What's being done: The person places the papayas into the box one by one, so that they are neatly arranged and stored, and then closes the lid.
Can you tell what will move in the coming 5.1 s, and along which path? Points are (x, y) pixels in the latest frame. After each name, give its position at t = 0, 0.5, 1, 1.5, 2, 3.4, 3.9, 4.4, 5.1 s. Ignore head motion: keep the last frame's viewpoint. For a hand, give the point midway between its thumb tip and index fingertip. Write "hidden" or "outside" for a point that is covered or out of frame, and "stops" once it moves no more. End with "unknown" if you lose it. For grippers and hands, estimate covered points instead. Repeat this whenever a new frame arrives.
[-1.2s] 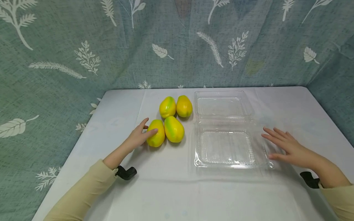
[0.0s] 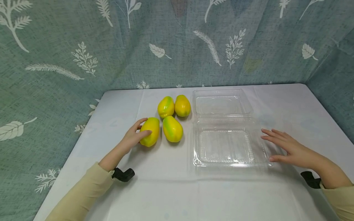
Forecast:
yellow-green papaya: (150, 132) (146, 126) (160, 117) (176, 110) (191, 104) (240, 111) (247, 118) (250, 125) (248, 128)
left hand: (143, 124) (139, 118) (153, 112) (169, 105) (184, 100) (232, 109) (240, 116) (241, 124) (239, 127)

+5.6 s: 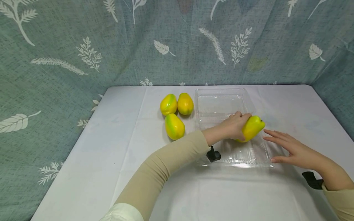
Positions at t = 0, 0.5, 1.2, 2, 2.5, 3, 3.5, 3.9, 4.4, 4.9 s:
yellow-green papaya: (251, 129) (250, 130) (241, 137) stops
left hand: (242, 127) (242, 126) (241, 125) (217, 111) (190, 106) (169, 114) (171, 119) (172, 120) stops

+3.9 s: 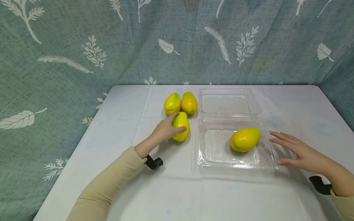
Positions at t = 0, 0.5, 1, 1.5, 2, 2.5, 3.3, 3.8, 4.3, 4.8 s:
yellow-green papaya: (180, 127) (180, 127) (180, 127) (184, 122) (198, 119) (213, 122) (246, 139) (254, 148) stops
left hand: (176, 119) (176, 121) (176, 121) (180, 116) (193, 116) (208, 121) (242, 138) (250, 149) stops

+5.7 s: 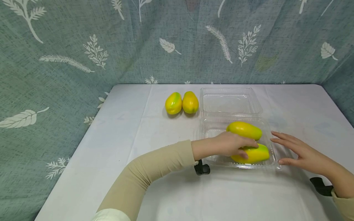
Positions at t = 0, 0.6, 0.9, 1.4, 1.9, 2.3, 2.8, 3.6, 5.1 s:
left hand: (246, 153) (245, 152) (243, 149) (233, 130) (214, 106) (188, 88) (175, 90) (169, 97) (164, 99)

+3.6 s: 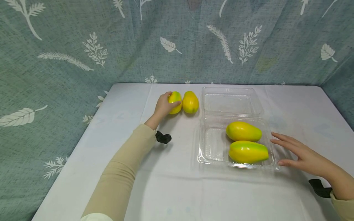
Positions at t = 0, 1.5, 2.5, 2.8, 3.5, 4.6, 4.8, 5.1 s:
yellow-green papaya: (174, 103) (171, 101) (187, 91) (199, 97) (218, 112) (222, 124) stops
left hand: (169, 97) (164, 99) (180, 95) (190, 100) (209, 114) (213, 122) (213, 122) (211, 123)

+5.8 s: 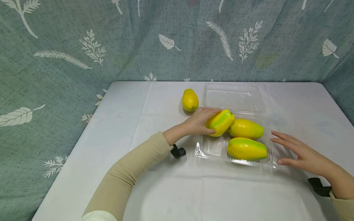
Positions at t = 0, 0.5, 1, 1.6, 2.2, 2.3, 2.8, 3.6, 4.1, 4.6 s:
yellow papaya: (190, 100) (190, 100) (190, 100) (190, 100) (191, 100) (191, 100) (191, 100) (192, 98) (196, 100) (208, 110)
left hand: (211, 121) (204, 110) (187, 95) (182, 93) (183, 95) (183, 95) (183, 97) (185, 95) (188, 98) (200, 112)

